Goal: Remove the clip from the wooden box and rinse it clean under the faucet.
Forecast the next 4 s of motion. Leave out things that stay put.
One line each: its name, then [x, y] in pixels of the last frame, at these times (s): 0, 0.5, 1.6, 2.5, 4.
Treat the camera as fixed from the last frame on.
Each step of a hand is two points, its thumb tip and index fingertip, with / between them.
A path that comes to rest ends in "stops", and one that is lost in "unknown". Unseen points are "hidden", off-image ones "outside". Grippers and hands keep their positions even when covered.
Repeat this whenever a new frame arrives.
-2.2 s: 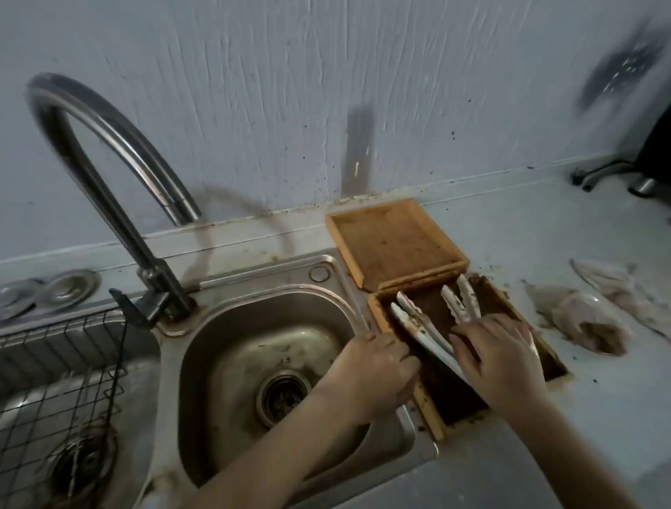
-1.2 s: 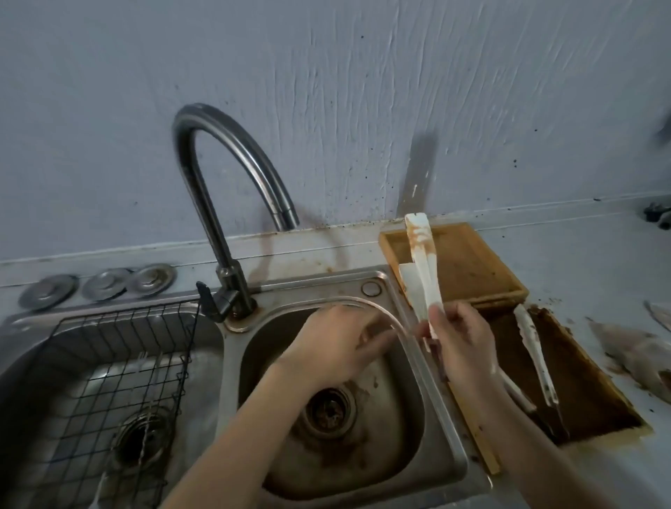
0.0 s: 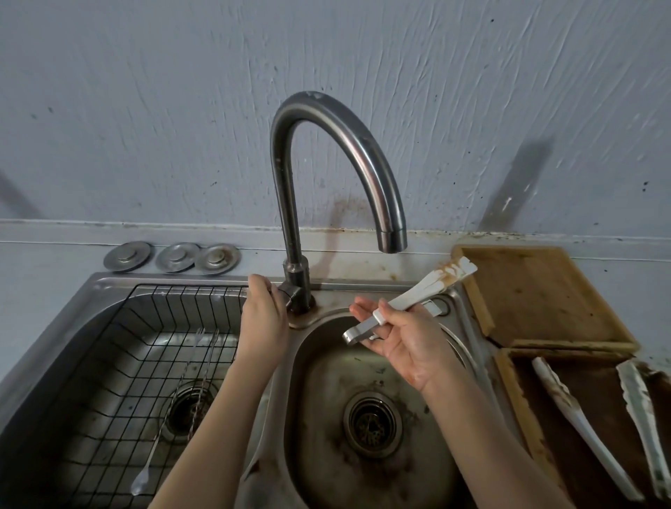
white tongs with metal hinge: [409, 299] [409, 301] [389, 315] [385, 305] [364, 337]
left hand: [273, 284]/[273, 293] [268, 287]/[270, 297] [344, 350]/[358, 370] [354, 366]/[368, 381] [362, 358]/[370, 353]
right hand: [372, 302]/[377, 303] [371, 304]/[374, 304] [361, 333]/[362, 322] [363, 333]/[361, 314] [376, 347]/[378, 360]

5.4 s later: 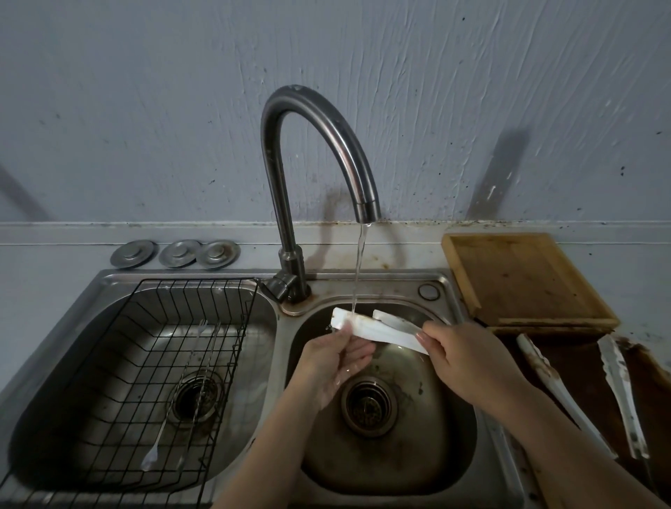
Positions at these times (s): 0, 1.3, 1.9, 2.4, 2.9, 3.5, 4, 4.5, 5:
white tongs with metal hinge: [396, 334] [394, 319] [390, 313] [370, 307] [373, 304] [414, 328] [397, 330] [403, 329] [400, 324]
left hand: [350, 324]/[368, 336] [359, 318]/[369, 332] [335, 307]/[346, 311] [318, 283]/[317, 280] [332, 288]/[324, 286] [343, 323]/[362, 324] [357, 330]/[345, 328] [357, 333]/[352, 332] [367, 322]/[341, 329]
right hand: [416, 331]/[430, 353] [403, 361]/[407, 352] [409, 337]/[404, 296] [387, 315]/[390, 319] [365, 317]/[396, 305] [410, 346]/[448, 324] [398, 347]/[429, 324] [404, 351]/[430, 327] [391, 350]/[414, 325]

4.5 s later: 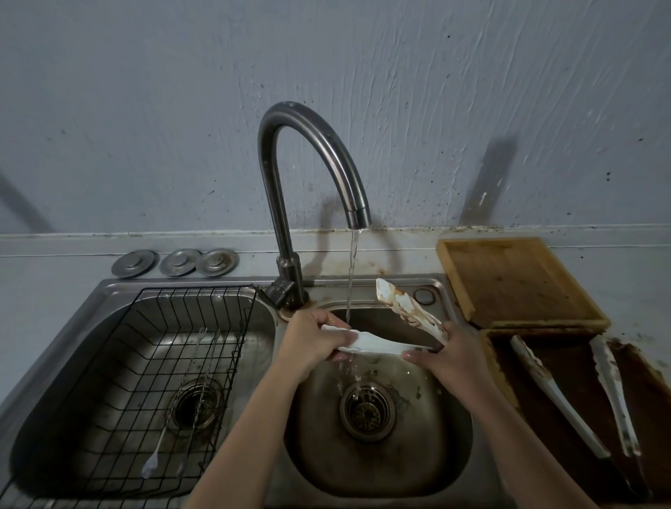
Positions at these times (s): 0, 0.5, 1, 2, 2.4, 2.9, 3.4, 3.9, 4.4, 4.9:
white tongs with metal hinge: [398, 332] [395, 327] [389, 319] [412, 317] [360, 312] [346, 326] [372, 349] [381, 364] [388, 368] [388, 352]
left hand: [353, 336]/[349, 335] [363, 326]/[338, 333] [343, 316]/[343, 304] [301, 294]/[301, 287] [356, 328]/[360, 313] [353, 338]/[357, 327] [369, 339]/[376, 343] [344, 331]/[362, 349] [343, 329]/[366, 336] [338, 319]/[346, 308]
right hand: [399, 354]/[425, 330] [387, 353]/[410, 328] [392, 345]/[410, 328] [405, 349]/[399, 357] [355, 330]/[348, 328] [352, 325]/[347, 343] [381, 341]/[387, 370] [390, 359]/[401, 385] [407, 364]/[418, 388] [401, 369]/[404, 361]

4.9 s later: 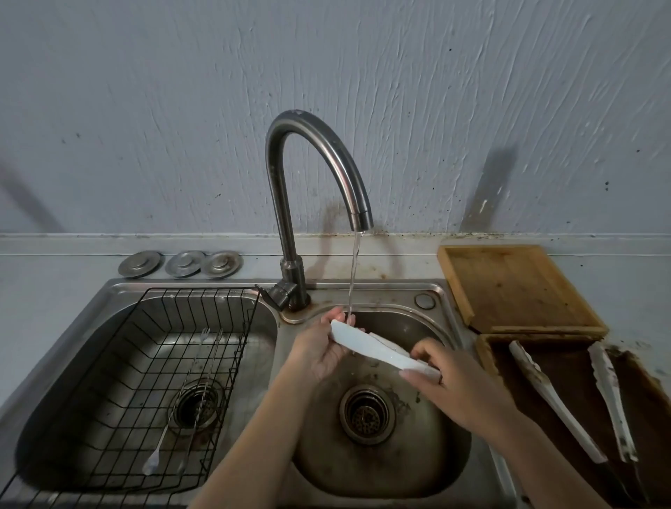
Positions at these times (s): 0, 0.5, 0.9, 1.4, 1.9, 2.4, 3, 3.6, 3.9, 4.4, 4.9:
white tongs with metal hinge: [388, 354] [385, 350] [398, 344] [384, 333] [389, 343] [372, 347] [372, 347] [345, 322] [345, 320] [339, 341] [349, 329]
left hand: [339, 320]/[347, 310] [330, 311]/[343, 313] [355, 335]/[354, 328] [378, 338]/[365, 319] [324, 271]/[332, 262] [346, 300]/[357, 301] [341, 291]/[345, 299] [335, 341]/[356, 342] [330, 340]/[351, 342] [295, 330]/[306, 332] [286, 293]/[271, 289]
right hand: [400, 370]/[403, 362] [412, 334]/[408, 344] [436, 327]/[436, 376] [413, 336]/[392, 372] [419, 340]/[402, 371] [392, 347]/[383, 382] [392, 346]/[387, 384] [335, 275]/[335, 254] [342, 273]/[337, 261] [338, 341]/[358, 321] [360, 326]/[349, 364]

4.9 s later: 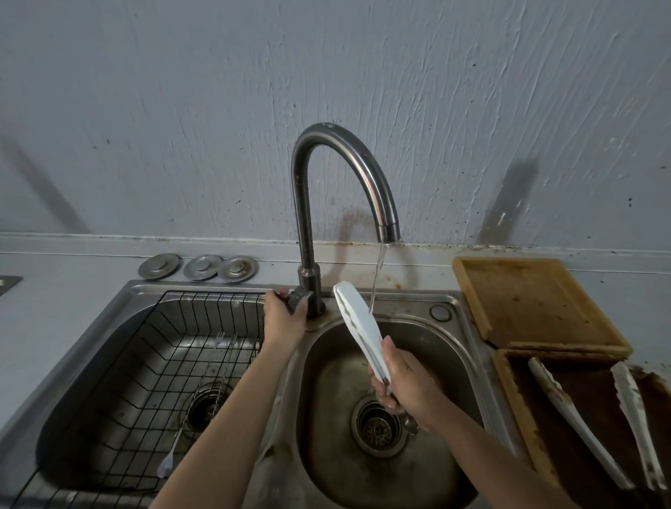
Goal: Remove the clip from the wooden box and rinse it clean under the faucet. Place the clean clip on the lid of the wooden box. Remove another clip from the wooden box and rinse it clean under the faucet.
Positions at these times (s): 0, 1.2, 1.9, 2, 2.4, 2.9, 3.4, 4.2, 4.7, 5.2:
white tongs with metal hinge: [368, 339] [382, 376] [519, 284] [527, 290] [521, 296] [519, 302] stops
white tongs with metal hinge: [612, 429] [612, 429] [612, 429] [612, 429] [612, 429] [612, 429] [602, 417] [384, 323] [380, 327] [378, 333]
left hand: [304, 300]/[289, 295] [301, 310]/[282, 285] [430, 278]/[440, 253] [456, 300]/[476, 296] [466, 328]/[494, 316] [490, 383]/[527, 370] [478, 382]/[518, 347] [302, 287]/[282, 301] [287, 280]/[282, 299] [283, 286]/[280, 305]
right hand: [379, 336]/[368, 375] [378, 371]/[398, 378] [506, 293]/[527, 292] [516, 300]/[541, 298] [508, 304]/[536, 301] [589, 372]/[584, 366] [580, 404]/[585, 406] [379, 324]/[381, 323] [378, 324]/[380, 322] [375, 330]/[377, 327]

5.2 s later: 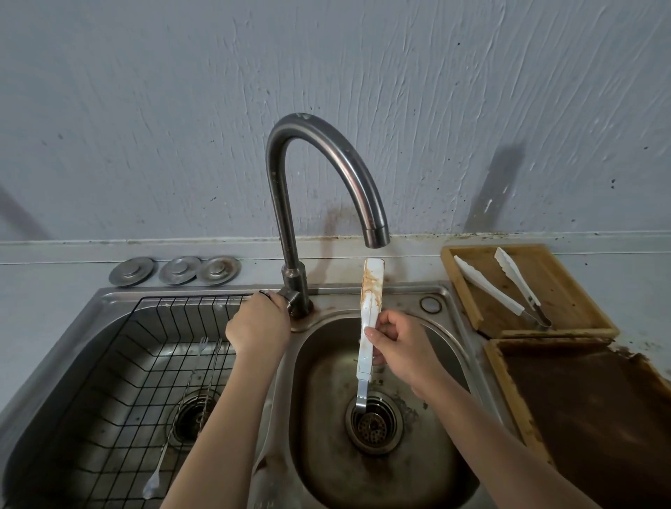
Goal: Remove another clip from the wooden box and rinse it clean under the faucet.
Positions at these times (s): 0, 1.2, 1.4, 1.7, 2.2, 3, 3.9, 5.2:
white tongs with metal hinge: [369, 332] [363, 329] [375, 314] [363, 314] [380, 342] [381, 341] [379, 348] [390, 365]
left hand: [267, 289]/[264, 308] [337, 343]/[349, 368] [357, 351]/[364, 345] [362, 340]/[367, 340] [286, 311]/[255, 315] [272, 298]/[269, 299] [344, 335]/[324, 331] [360, 348]/[358, 331]
right hand: [365, 330]/[367, 327] [364, 326]/[362, 326] [370, 320]/[370, 317] [356, 322]/[349, 326] [378, 330]/[383, 352] [381, 326]/[386, 350] [376, 339]/[386, 365] [397, 377]/[410, 397]

